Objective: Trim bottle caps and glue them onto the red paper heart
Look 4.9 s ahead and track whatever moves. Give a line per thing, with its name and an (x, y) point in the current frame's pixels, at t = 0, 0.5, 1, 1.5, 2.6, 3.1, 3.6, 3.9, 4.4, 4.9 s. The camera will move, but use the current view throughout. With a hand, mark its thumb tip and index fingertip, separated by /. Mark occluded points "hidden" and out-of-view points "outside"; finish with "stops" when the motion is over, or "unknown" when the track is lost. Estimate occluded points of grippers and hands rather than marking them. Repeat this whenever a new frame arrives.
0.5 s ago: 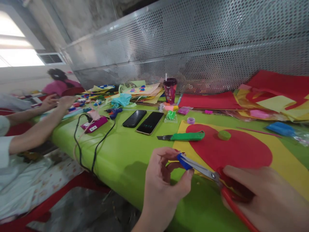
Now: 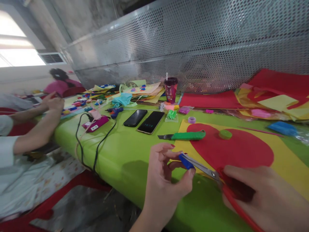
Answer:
blue bottle cap: (186, 161) (195, 170) (182, 163) (182, 157) (186, 182) (171, 163) (185, 155) (190, 161) (197, 169) (197, 170)
red-handled scissors: (217, 177) (219, 168) (220, 159) (216, 160) (263, 129) (258, 131) (231, 146) (223, 159) (219, 169) (220, 171)
left hand: (191, 172)/(174, 150) (199, 181)/(178, 152) (181, 159)/(184, 155) (199, 159)/(197, 167) (205, 170)/(189, 152) (177, 145)/(178, 141) (181, 145)/(190, 141) (181, 148)/(193, 152) (187, 155)/(197, 162) (188, 155)/(195, 161)

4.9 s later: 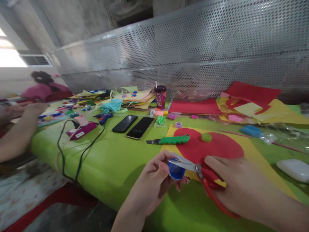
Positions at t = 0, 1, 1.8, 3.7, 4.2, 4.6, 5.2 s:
blue bottle cap: (176, 169) (175, 163) (175, 163) (175, 164) (177, 168) stops
red-handled scissors: (199, 169) (199, 167) (198, 167) (208, 161) (200, 168) stops
left hand: (168, 156)/(176, 161) (171, 154)/(178, 159) (170, 156)/(176, 156) (170, 155)/(175, 160) (169, 158)/(178, 167) (169, 159)/(180, 169) (170, 158)/(178, 167)
right hand: (210, 172)/(211, 177) (207, 172)/(212, 178) (207, 176)/(210, 179) (208, 169)/(219, 175) (211, 174)/(215, 177) stops

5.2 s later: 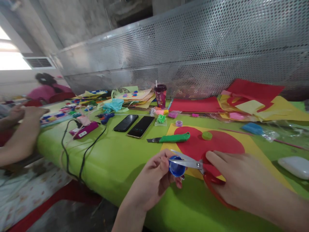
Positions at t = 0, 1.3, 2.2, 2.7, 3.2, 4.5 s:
blue bottle cap: (177, 166) (176, 167) (164, 153) (163, 153) (163, 153) (174, 156)
red-handled scissors: (200, 166) (226, 141) (201, 161) (204, 159) (205, 153) (196, 166)
left hand: (169, 155)/(177, 164) (172, 154)/(178, 166) (180, 149)/(182, 158) (137, 157)/(136, 166) (120, 171)/(106, 186) (175, 165)/(172, 152)
right hand: (213, 167)/(213, 173) (215, 145)/(229, 155) (214, 160)/(213, 160) (215, 159)/(214, 157) (215, 155)/(215, 153) (206, 169)/(208, 171)

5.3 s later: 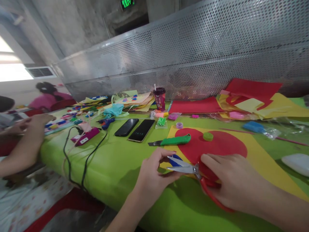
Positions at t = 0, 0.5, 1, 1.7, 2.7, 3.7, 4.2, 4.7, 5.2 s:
blue bottle cap: (176, 160) (176, 162) (176, 163) (176, 161) (171, 156) (171, 160) (173, 164) stops
red-handled scissors: (196, 169) (196, 170) (196, 171) (202, 159) (196, 162) (203, 164) (237, 114) (239, 122) (231, 117)
light purple bottle cap: (179, 125) (179, 125) (179, 125) (179, 125) (179, 125) (179, 125) (179, 125) (177, 123) (175, 120)
left hand: (181, 171)/(175, 156) (178, 173)/(176, 158) (179, 173)/(177, 159) (182, 170)/(175, 159) (179, 161)/(172, 154) (184, 157)/(184, 164) unknown
right hand: (204, 172)/(208, 175) (206, 172)/(209, 176) (207, 171)/(208, 177) (208, 165)/(214, 167) (206, 162)/(210, 166) (208, 160)/(211, 157) (234, 121)/(241, 121) (237, 124)/(241, 122) (236, 126)/(234, 120)

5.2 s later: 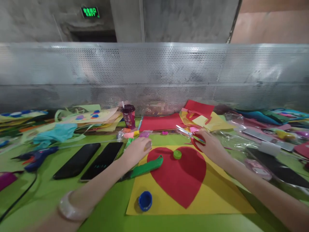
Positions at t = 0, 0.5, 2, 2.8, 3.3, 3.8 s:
blue bottle cap: (145, 201) (145, 201) (146, 200) (131, 157) (139, 167) (138, 172)
red-handled scissors: (191, 135) (191, 151) stops
green utility knife: (143, 169) (143, 169) (183, 145) (186, 148) stops
light purple bottle cap: (145, 141) (143, 139) (136, 153) stops
left hand: (150, 147)/(152, 143) (143, 142)/(145, 138) (152, 212)/(156, 175) (129, 158)/(136, 161) (143, 169)/(143, 159) (141, 175)/(140, 169)
right hand: (195, 140)/(193, 135) (198, 142)/(195, 143) (187, 149)/(183, 144) (143, 177)/(142, 166) (141, 209)/(149, 180) outside

